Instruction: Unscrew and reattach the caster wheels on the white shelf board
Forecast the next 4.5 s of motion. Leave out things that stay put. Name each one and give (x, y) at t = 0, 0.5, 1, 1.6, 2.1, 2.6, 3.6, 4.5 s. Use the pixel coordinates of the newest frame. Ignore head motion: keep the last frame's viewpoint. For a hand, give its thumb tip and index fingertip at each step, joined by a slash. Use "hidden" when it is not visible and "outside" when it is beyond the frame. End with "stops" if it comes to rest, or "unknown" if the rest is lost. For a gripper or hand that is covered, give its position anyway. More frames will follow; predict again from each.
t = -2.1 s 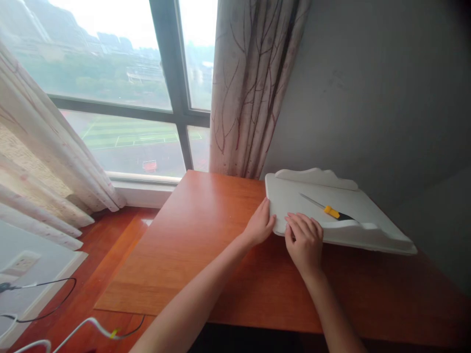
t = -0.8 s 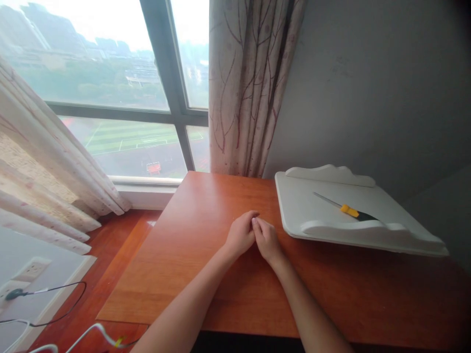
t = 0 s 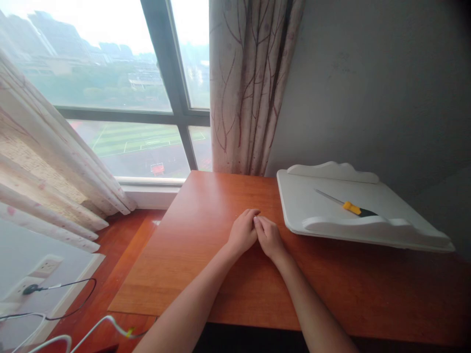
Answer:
left hand: (255, 223)/(261, 215) (255, 223)/(261, 215) (254, 223)/(259, 212) (254, 223)/(259, 209) stops

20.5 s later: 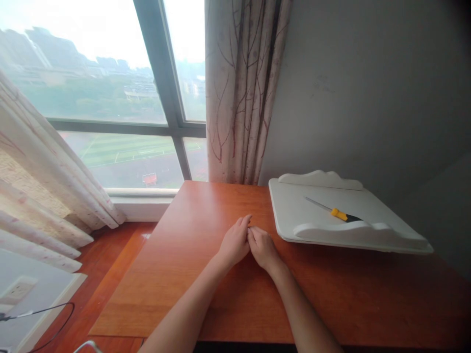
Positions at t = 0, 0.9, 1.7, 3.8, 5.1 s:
white shelf board with wavy rails: (336, 212) (336, 212) (336, 212) (333, 211) (287, 221)
left hand: (246, 237)/(253, 218) (246, 236)/(253, 218) (246, 237)/(253, 219) (315, 233)/(310, 229) (242, 245)/(246, 241)

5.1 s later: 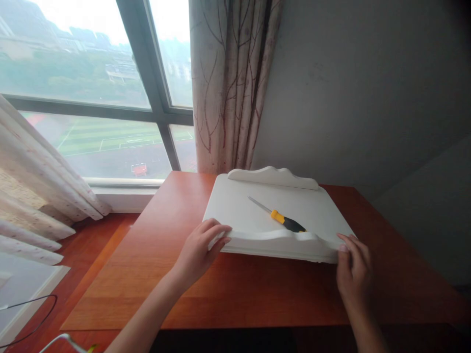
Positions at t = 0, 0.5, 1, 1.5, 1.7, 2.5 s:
white shelf board with wavy rails: (274, 213) (256, 227) stops
yellow and black screwdriver: (278, 217) (278, 217) (278, 217) (254, 236) (276, 226) (345, 233)
left hand: (225, 237)/(230, 234) (189, 268)/(198, 261) (187, 270)/(197, 262) (188, 271)/(198, 261) (179, 262)/(186, 249) (175, 225)/(187, 205)
right hand: (344, 249)/(337, 237) (332, 273)/(325, 254) (311, 247)/(306, 235) (259, 251)/(254, 236) (285, 234)/(278, 231) (332, 234)/(327, 221)

